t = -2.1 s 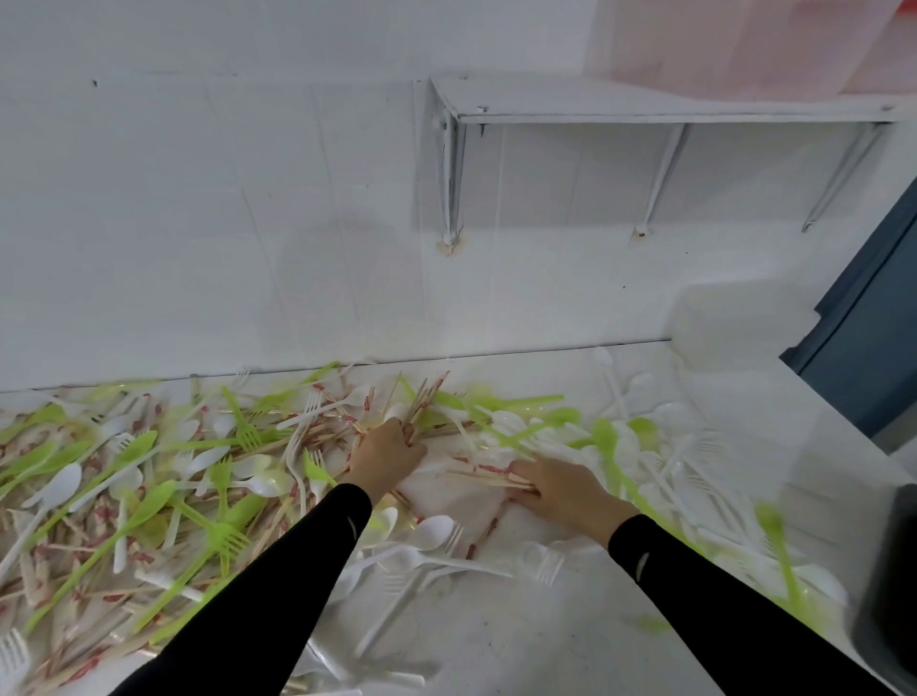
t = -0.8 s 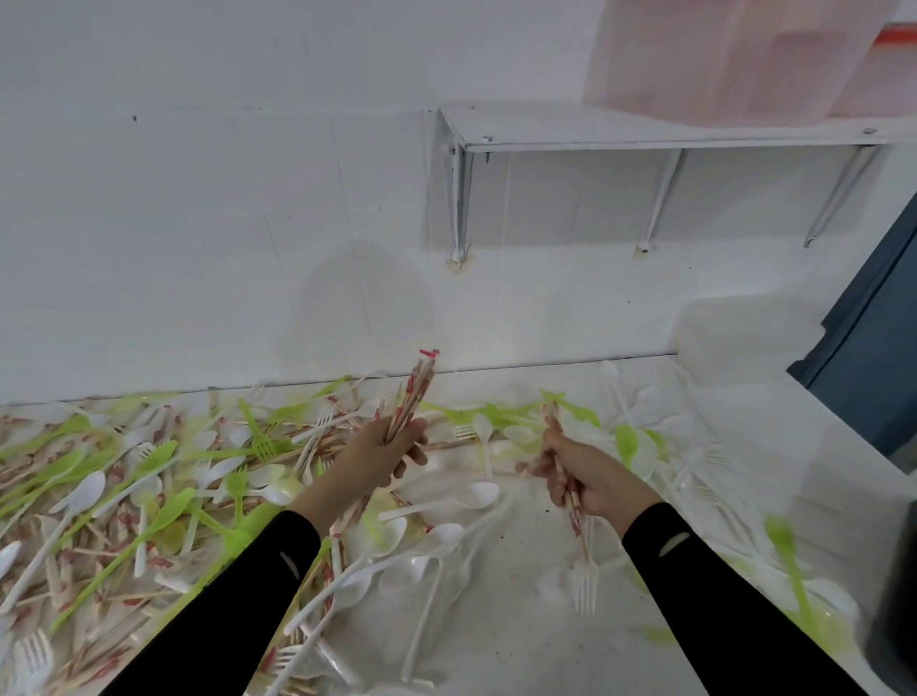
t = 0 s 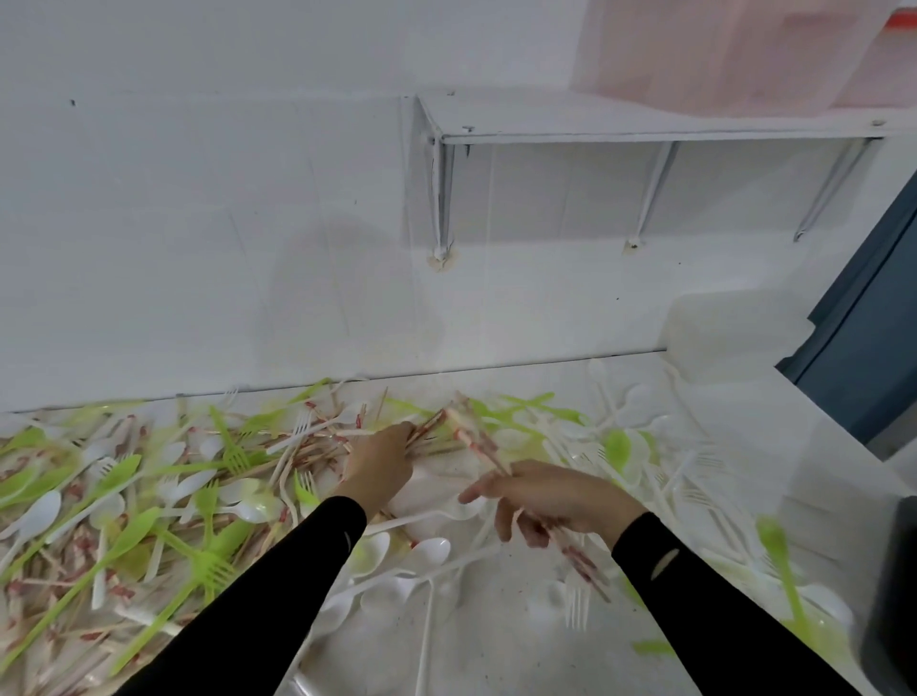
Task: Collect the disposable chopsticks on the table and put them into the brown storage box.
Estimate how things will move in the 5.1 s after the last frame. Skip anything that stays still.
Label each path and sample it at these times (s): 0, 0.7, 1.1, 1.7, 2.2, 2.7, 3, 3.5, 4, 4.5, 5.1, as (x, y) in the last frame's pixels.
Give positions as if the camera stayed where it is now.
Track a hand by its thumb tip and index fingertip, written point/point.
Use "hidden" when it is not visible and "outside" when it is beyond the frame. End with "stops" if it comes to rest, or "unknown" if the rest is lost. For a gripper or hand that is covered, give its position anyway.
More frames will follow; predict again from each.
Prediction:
bunch of disposable chopsticks: (414, 436) (411, 454) (424, 465) (428, 486) (398, 412) (437, 434) (546, 465) (687, 543) outside outside outside
bunch of disposable chopsticks: (516, 488) (464, 495) (506, 477) (575, 432) (579, 446) (616, 454) (683, 488) outside outside outside outside
left hand: (399, 455)/(410, 440) (387, 471)/(401, 459) (408, 481)/(408, 460) (420, 482)/(419, 471) (413, 395)/(420, 409) (423, 379)/(449, 398) (557, 420)/(581, 437) (706, 495)/(741, 501) outside outside outside
right hand: (483, 485)/(471, 505) (467, 498)/(461, 478) (503, 484)/(499, 474) (550, 424)/(545, 435) (554, 430)/(535, 451) (588, 449)/(567, 463) (657, 482)/(625, 487) outside outside outside outside

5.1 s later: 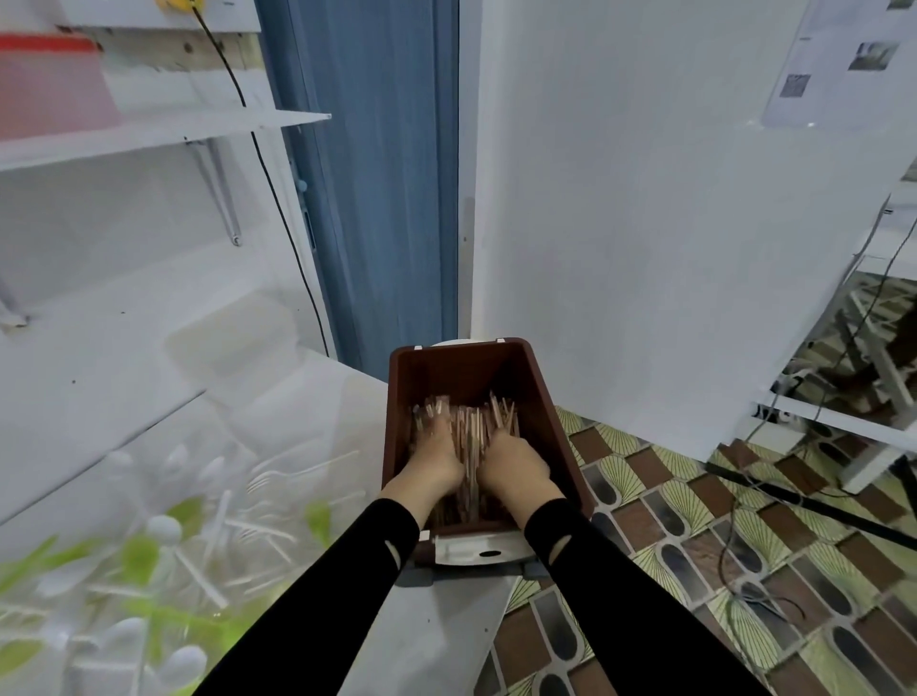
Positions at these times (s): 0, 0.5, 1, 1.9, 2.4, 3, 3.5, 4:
left hand: (460, 446)/(449, 400) (450, 467)/(449, 424) (445, 468)/(448, 457) outside outside unknown
right hand: (495, 458)/(499, 445) (492, 470)/(500, 440) (496, 459)/(499, 449) outside outside unknown

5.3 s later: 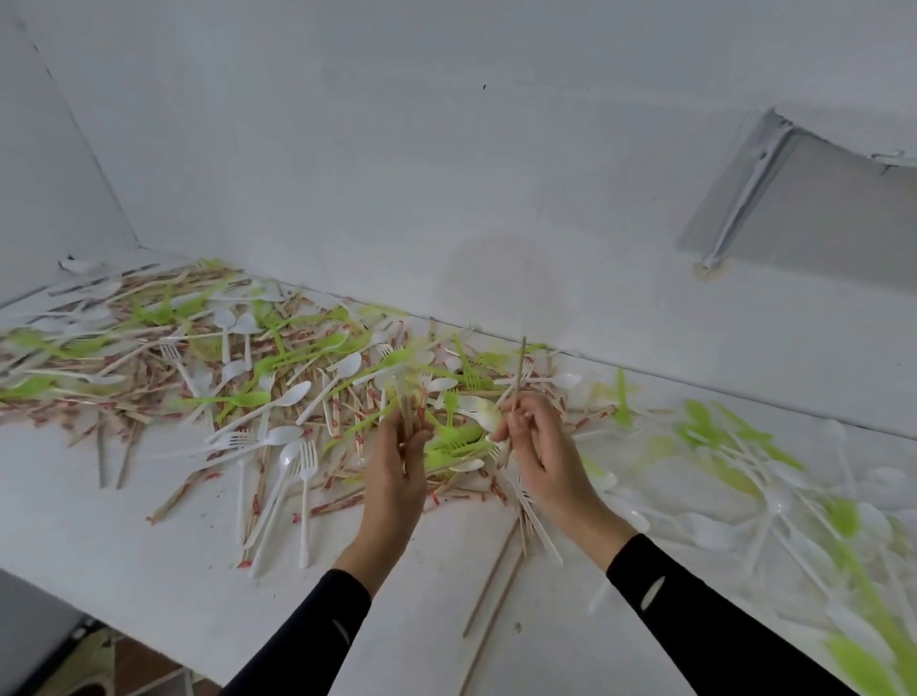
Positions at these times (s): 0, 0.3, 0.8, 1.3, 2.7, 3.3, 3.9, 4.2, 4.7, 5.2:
bunch of disposable chopsticks: (407, 423) (395, 447) (396, 464) (397, 468) (414, 470) (472, 434) (460, 418) (462, 421) (483, 446) (491, 435)
bunch of disposable chopsticks: (516, 409) (489, 447) (487, 556) (499, 559) (579, 455) (593, 375) (625, 454) (684, 452) (645, 426) (620, 426)
left hand: (419, 432)/(421, 426) (419, 478)/(419, 475) (412, 479)/(409, 487) (413, 478)/(411, 485) (439, 464)/(439, 506) (476, 448)/(468, 450) (458, 429)/(447, 441) (458, 437)/(444, 456) (471, 458)/(466, 468) (489, 443)/(470, 453)
right hand: (513, 415)/(501, 413) (486, 450)/(479, 460) (506, 561)/(476, 542) (517, 548)/(500, 548) (556, 422)/(557, 458) (581, 378)/(566, 390) (586, 437)/(580, 428) (646, 430)/(642, 440) (630, 424)/(628, 437) (614, 435)/(619, 442)

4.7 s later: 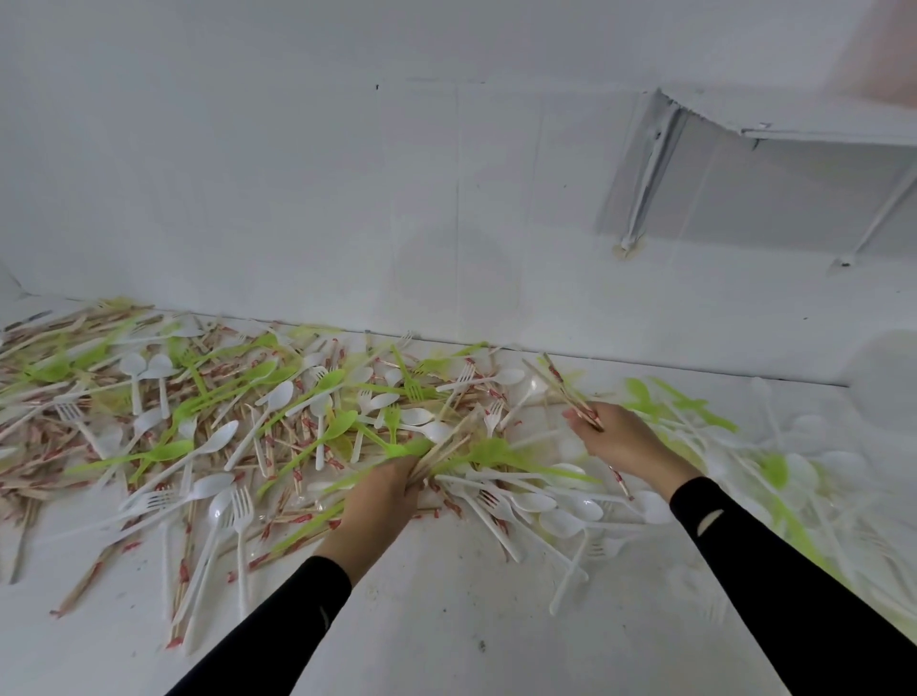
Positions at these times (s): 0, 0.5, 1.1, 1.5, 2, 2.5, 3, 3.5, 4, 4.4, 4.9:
bunch of disposable chopsticks: (428, 461) (437, 447) (448, 456) (420, 416) (419, 403) (428, 401) (445, 406) (467, 368) (445, 395) (447, 429) (426, 385)
bunch of disposable chopsticks: (585, 415) (564, 416) (564, 421) (600, 369) (575, 415) (580, 435) (617, 423) (628, 373) (597, 400) (593, 450) (538, 428)
left hand: (418, 475)/(413, 487) (436, 456)/(418, 469) (439, 476)/(435, 481) (424, 427)/(421, 437) (450, 394)/(445, 419) (455, 382)/(452, 412) (471, 401)/(470, 420) (493, 363)/(487, 392) (469, 385)/(483, 401) (472, 427)/(487, 444) (448, 378)/(446, 419)
right hand: (570, 415)/(570, 428) (559, 426)/(565, 433) (556, 438)/(570, 440) (593, 375)/(593, 393) (542, 407)/(533, 400) (555, 428)/(542, 414) (590, 412)/(586, 403) (621, 352)/(603, 352) (575, 363)/(576, 398) (563, 428)/(570, 479) (540, 433)/(531, 418)

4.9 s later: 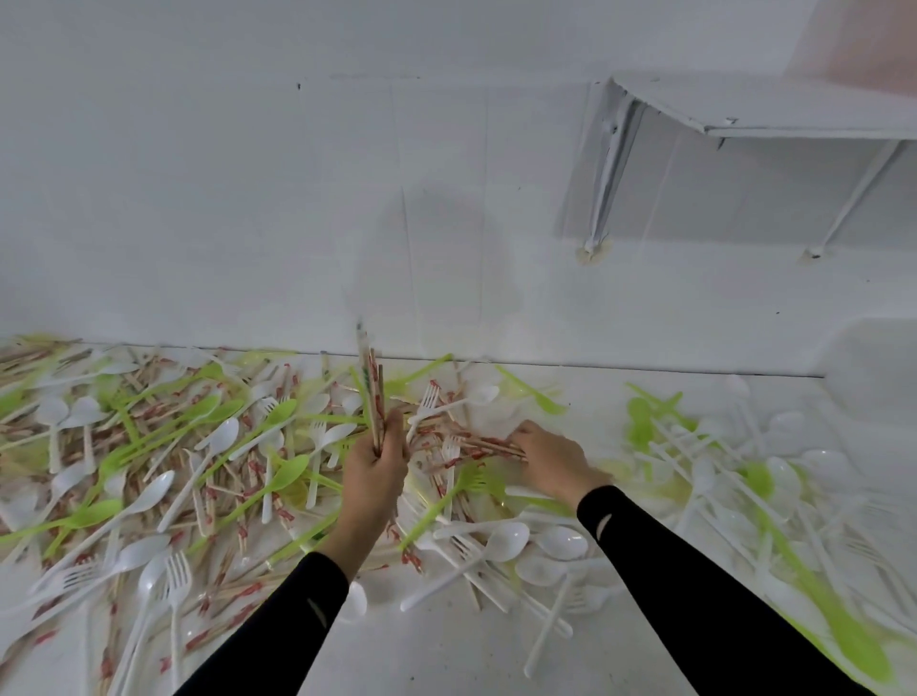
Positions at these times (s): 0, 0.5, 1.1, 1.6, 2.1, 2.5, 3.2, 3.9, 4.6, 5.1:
bunch of disposable chopsticks: (377, 423) (442, 395) (427, 416) (369, 513) (358, 560) (356, 512) (323, 475) (393, 557) (299, 455) (444, 462)
bunch of disposable chopsticks: (509, 451) (527, 433) (490, 468) (513, 454) (439, 542) (531, 503) (457, 535) (500, 518) (499, 502) (594, 547)
left hand: (401, 414)/(402, 461) (448, 400)/(445, 419) (439, 425)/(418, 444) (375, 545)/(364, 536) (373, 564)/(364, 553) (357, 522)/(352, 518) (365, 478)/(360, 491) (412, 559)/(409, 546) (339, 440)/(346, 431) (456, 411)/(462, 420)
right hand: (511, 457)/(501, 440) (534, 448)/(534, 438) (486, 483)/(487, 501) (516, 468)/(514, 467) (442, 550)/(431, 519) (541, 519)/(531, 494) (445, 542)/(460, 548) (498, 531)/(514, 515) (515, 544)/(522, 544) (561, 525)/(552, 541)

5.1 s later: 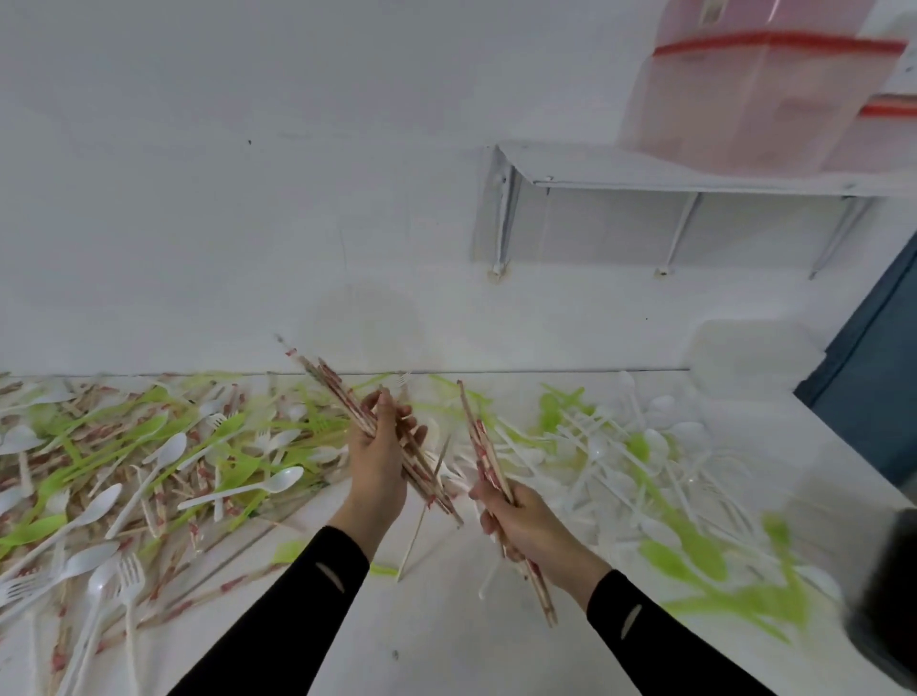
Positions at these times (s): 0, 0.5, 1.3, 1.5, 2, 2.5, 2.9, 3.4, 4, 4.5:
bunch of disposable chopsticks: (380, 435) (372, 427) (481, 486) (551, 478) (771, 469) outside outside outside outside outside
bunch of disposable chopsticks: (503, 495) (534, 502) (597, 387) (704, 385) outside outside outside outside outside outside
left hand: (388, 393)/(393, 400) (374, 394)/(401, 401) (519, 475)/(513, 499) (567, 423)/(577, 444) (776, 424)/(814, 445) outside outside outside outside outside
right hand: (476, 479)/(471, 497) (507, 484)/(495, 488) (577, 363)/(560, 376) (692, 354)/(666, 366) outside/(897, 431) outside outside outside outside outside

